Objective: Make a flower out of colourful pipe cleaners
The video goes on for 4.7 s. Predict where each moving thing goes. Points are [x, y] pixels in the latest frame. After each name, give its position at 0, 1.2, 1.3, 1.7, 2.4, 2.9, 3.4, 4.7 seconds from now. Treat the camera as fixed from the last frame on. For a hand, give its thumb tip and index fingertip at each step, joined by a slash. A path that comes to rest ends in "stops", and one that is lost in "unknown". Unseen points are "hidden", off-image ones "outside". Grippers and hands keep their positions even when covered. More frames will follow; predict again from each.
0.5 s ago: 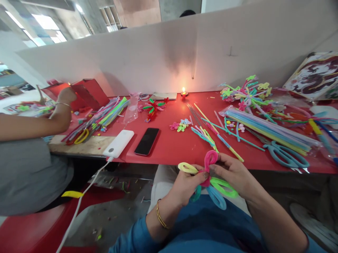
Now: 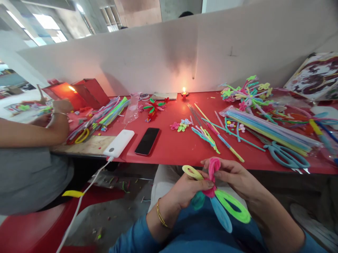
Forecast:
multicoloured pipe cleaner flower: [210, 188] [201, 174] [201, 173] [203, 177] [204, 181] [200, 173] stops
left hand: [216, 182]/[210, 181] [204, 168]/[202, 170] [204, 168]/[202, 167] [208, 171]/[204, 173] [209, 176]/[205, 179] [203, 169]/[199, 167] [203, 168]/[204, 169] [186, 158]/[189, 159]
right hand: [213, 172]/[209, 170] [210, 159]/[206, 162] [205, 166]/[206, 170] [207, 162]/[206, 164] [210, 159]/[211, 165] [203, 172]/[201, 175] [204, 172]/[203, 176] [203, 173]/[207, 180]

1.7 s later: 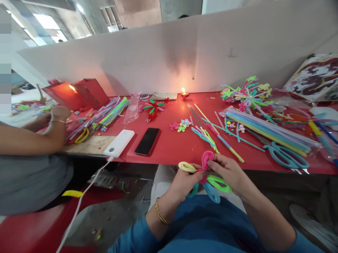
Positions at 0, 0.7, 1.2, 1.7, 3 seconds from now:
left hand: [208, 171]/[204, 172] [209, 176]/[205, 179] [203, 169]/[199, 167] [203, 168]/[204, 169] [187, 157]/[189, 159]
right hand: [207, 162]/[206, 164] [210, 159]/[211, 165] [203, 172]/[201, 175] [204, 172]/[203, 175] [204, 173]/[207, 180]

